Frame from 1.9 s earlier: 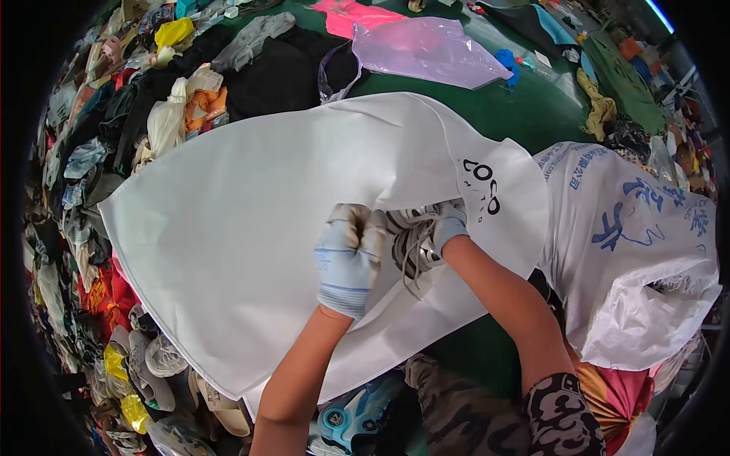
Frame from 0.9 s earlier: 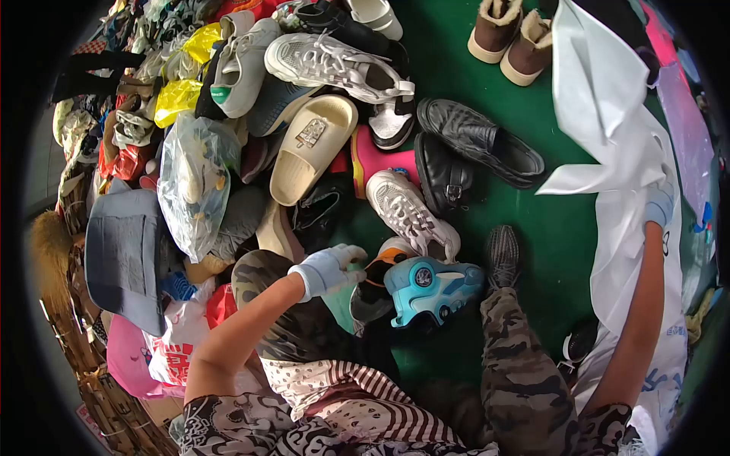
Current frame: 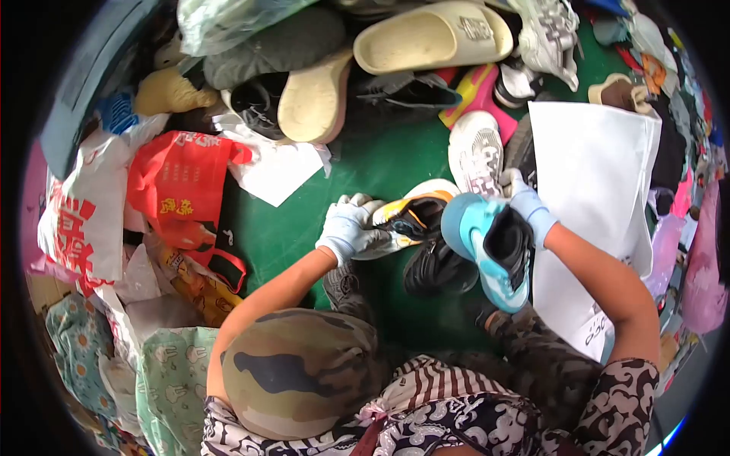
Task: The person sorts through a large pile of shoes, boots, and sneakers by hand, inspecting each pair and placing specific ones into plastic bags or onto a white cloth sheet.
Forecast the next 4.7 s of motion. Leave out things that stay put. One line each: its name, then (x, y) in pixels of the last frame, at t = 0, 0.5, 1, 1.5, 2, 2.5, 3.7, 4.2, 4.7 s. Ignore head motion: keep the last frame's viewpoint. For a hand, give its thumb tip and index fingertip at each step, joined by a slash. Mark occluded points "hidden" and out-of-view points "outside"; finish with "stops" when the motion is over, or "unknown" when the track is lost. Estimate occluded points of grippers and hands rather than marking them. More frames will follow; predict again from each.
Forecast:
large white bag with black logo: (593, 199) (593, 199) (593, 199) (593, 199) (593, 199) (593, 199) (593, 199) (593, 199) (586, 186)
white, orange and black sneaker: (405, 219) (369, 212) (369, 212) (369, 212) (369, 212) (391, 199) (372, 194) (381, 194) (363, 201)
turquoise child's sneaker: (490, 249) (499, 332) (499, 332) (499, 332) (504, 276) (494, 246) stops
pink knit sneaker: (315, 97) (315, 97) (320, 112) (257, 116) (315, 174) (304, 185) stops
white chunky sneaker: (477, 154) (467, 173) (467, 181) (467, 184) (467, 188) (473, 187) (500, 38) (497, 33) (705, 236)
white chunky sneaker: (547, 36) (547, 36) (547, 36) (547, 36) (547, 36) (547, 36) outside (544, 0) (720, 262)
left hand: (383, 237)/(383, 204) (337, 152)/(314, 98) (248, 161)/(284, 137) (211, 184)/(237, 171) (246, 183)/(266, 181) (386, 214)/(380, 184) (360, 215)/(362, 190) (443, 256)/(473, 234) (611, 276)/(630, 268)
right hand: (485, 197)/(501, 176) (470, 201)/(490, 175) (470, 203)/(490, 174) (480, 189)/(488, 191) (523, 275)/(502, 220) (477, 234)/(503, 209) (541, 68)/(542, 57) (547, 57)/(542, 57) (700, 272)/(700, 253)

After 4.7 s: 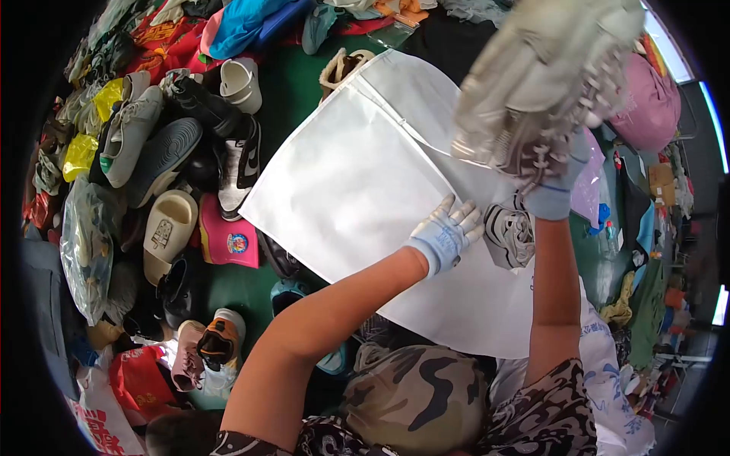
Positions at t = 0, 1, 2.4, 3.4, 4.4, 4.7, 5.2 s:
large white bag with black logo: (382, 194) (382, 223) (427, 167) stops
turquoise child's sneaker: (308, 325) hidden (275, 293) (299, 324) stops
black buckled ankle boot: (277, 253) (277, 253) (277, 253) (289, 254) (300, 169) (293, 206) (292, 233)
white and black strap sneaker with blue lining: (163, 160) (163, 160) (163, 160) (163, 160) (163, 160) (165, 165) (195, 192)
left hand: (457, 257)/(477, 225) (482, 288)/(488, 277) (237, 304)/(231, 305) (165, 307)/(155, 295) (170, 216)/(152, 187) (191, 162)/(171, 118) (196, 206)/(175, 140)
right hand: (568, 126)/(543, 108) (516, 275)/(510, 263) (358, 250)/(353, 243) (308, 239)/(280, 242) (315, 186)/(310, 158) (310, 220)/(305, 192) (310, 227)/(299, 203)

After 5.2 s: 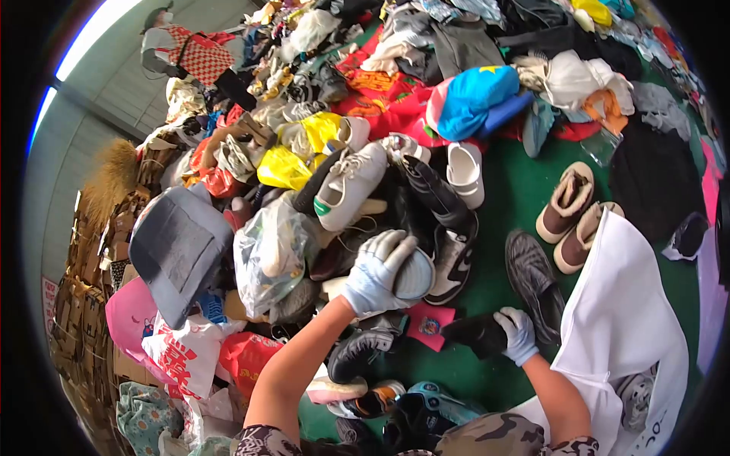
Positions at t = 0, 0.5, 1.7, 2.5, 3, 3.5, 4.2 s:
black buckled ankle boot: (477, 334) (474, 340) (474, 335) (475, 337) (465, 344) hidden hidden
white and black strap sneaker with blue lining: (411, 274) (478, 275) (486, 267) stops
clear plastic bag with green print: (274, 253) (274, 253) (274, 253) (273, 248) (265, 317) (269, 328) (359, 99)
black leather dress shoe: (411, 217) (411, 217) (415, 251) (404, 264) (404, 264) (404, 264) hidden
left hand: (413, 295)/(413, 236) (436, 233)/(451, 217) (413, 266)/(407, 256) (277, 280)/(274, 272) (307, 377)/(302, 376) (360, 398)/(369, 382) (307, 397)/(293, 389)
right hand: (494, 337)/(496, 315) (494, 332)/(497, 314) (492, 336)/(493, 315) (493, 333)/(494, 317) (498, 356)/(492, 333) (261, 389)/(248, 382) unknown

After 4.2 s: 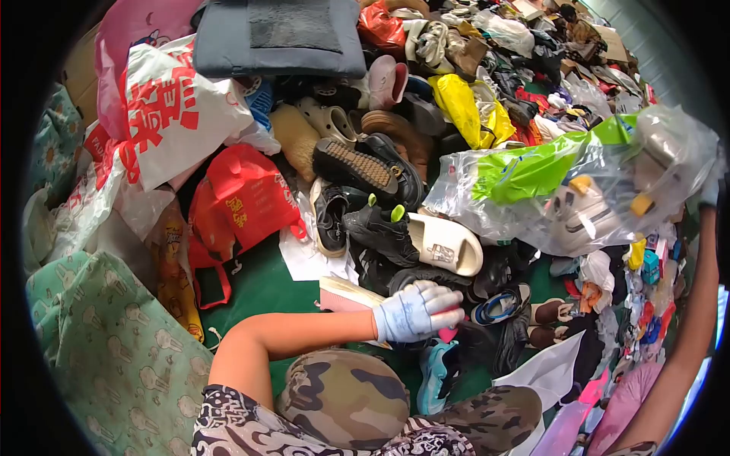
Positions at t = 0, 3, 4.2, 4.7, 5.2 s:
clear plastic bag with green print: (576, 182) (397, 166) (382, 179) (354, 177) (360, 174)
pastel strap sneaker with mint sole: hidden (485, 258) (522, 287) stops
white and navy sneaker with cream sole: hidden (429, 183) (432, 182) (540, 267) (550, 263)
white and navy sneaker with cream sole: hidden hidden (403, 238) (386, 222) (372, 218)
left hand: (440, 323)/(460, 312) (259, 147)/(265, 144) (355, 143)/(369, 145) (295, 149)/(307, 148) (330, 176)/(348, 180)
right hand: (700, 143)/(696, 137) (516, 275)/(530, 253) (467, 194)/(461, 190) (577, 282)/(573, 280) (421, 198)/(414, 186)

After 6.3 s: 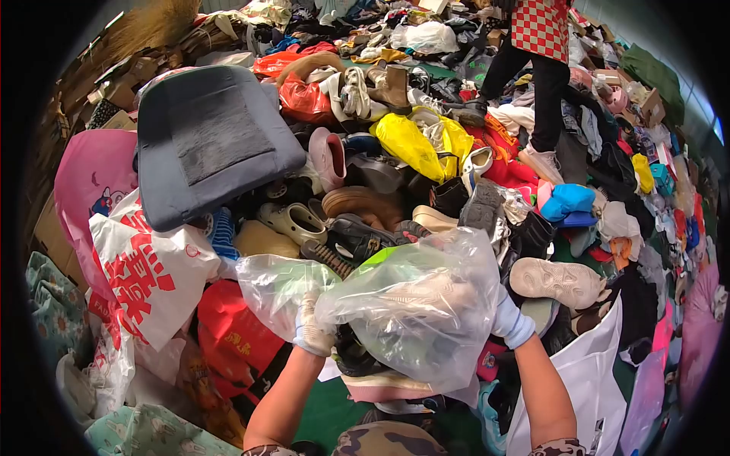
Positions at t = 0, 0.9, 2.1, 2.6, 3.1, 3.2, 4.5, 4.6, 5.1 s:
clear plastic bag with green print: (382, 302) (286, 242) (275, 239) (105, 341) hidden hidden hidden hidden hidden
pastel strap sneaker with mint sole: (541, 313) (541, 313) (541, 313) (541, 313) (541, 313) (541, 313) (537, 325) (522, 335) (509, 337)
pastel strap sneaker with mint sole: hidden hidden (410, 289) (442, 314) (470, 330) (469, 327) (494, 379) (489, 382) (484, 381)
white and navy sneaker with cream sole: (557, 282) (557, 282) (557, 282) (557, 282) (557, 282) (557, 282) (514, 306) (495, 301) (477, 301)
white and navy sneaker with cream sole: (433, 299) (508, 271) (416, 205) stops
left hand: (309, 287)/(329, 283) (170, 157)/(215, 127) (182, 199)/(176, 184) (123, 421)/(121, 416) (431, 352)/(446, 312) (447, 349)/(459, 305) (485, 350)/(491, 347) (486, 347)/(494, 335) (471, 351)/(485, 336)
right hand: (459, 312)/(462, 270) (519, 298)/(525, 277) (427, 330)/(431, 281) (489, 321)/(482, 310) (493, 370)/(500, 346) (523, 349)/(543, 330) (526, 371)/(535, 360) (515, 377)/(522, 369) (484, 390)/(504, 357)

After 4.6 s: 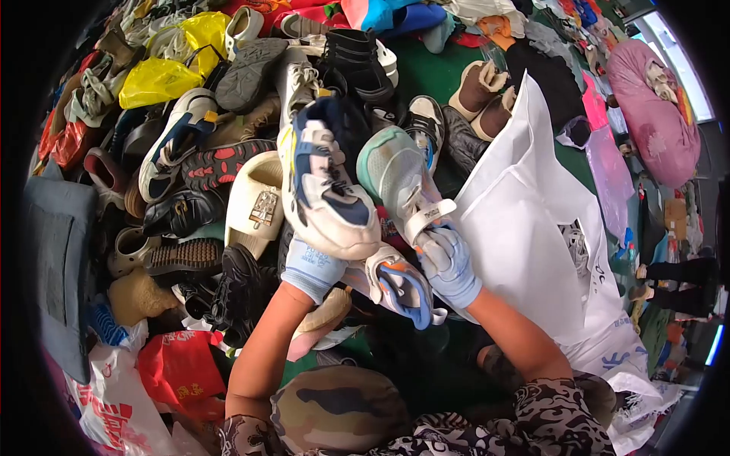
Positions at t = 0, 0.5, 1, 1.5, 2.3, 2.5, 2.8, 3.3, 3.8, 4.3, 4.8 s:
large white bag with black logo: (527, 228) (527, 228) (527, 228) (527, 228) (520, 196) (526, 198) (530, 219) (519, 235) stops
pastel strap sneaker with mint sole: (401, 188) (388, 200) (384, 196) (498, 88) hidden hidden hidden hidden hidden hidden hidden
pastel strap sneaker with mint sole: (388, 283) (385, 278) (358, 267) (497, 215) (558, 276) hidden hidden hidden hidden hidden hidden
white and navy sneaker with cream sole: (325, 177) (303, 190) (251, 183) (251, 185) (251, 185) (251, 185) (251, 185) (251, 185) (238, 196) (341, 259) (656, 142)
white and navy sneaker with cream sole: (177, 142) (177, 142) (177, 142) (177, 142) (177, 142) (177, 142) (177, 142) (172, 140) (179, 132) (277, 149) (595, 109)
left hand: (354, 241)/(354, 219) (343, 252)/(347, 223) (250, 287)/(245, 273) (315, 298)/(316, 278) (558, 259)/(550, 249) (580, 261)/(582, 254) (525, 228)/(542, 220) (159, 158)/(125, 164) (165, 136)/(154, 136) (277, 98)/(264, 105) (514, 21)/(513, 5)
right hand: (423, 250)/(422, 241) (391, 291)/(392, 233) (382, 259)/(382, 231) (529, 218)/(524, 170) (547, 289)/(547, 282) (554, 227)/(553, 222) (544, 224)/(541, 211) (525, 193)/(518, 171) (296, 167)/(269, 145) (359, 171)/(349, 160) (636, 161)/(637, 154)

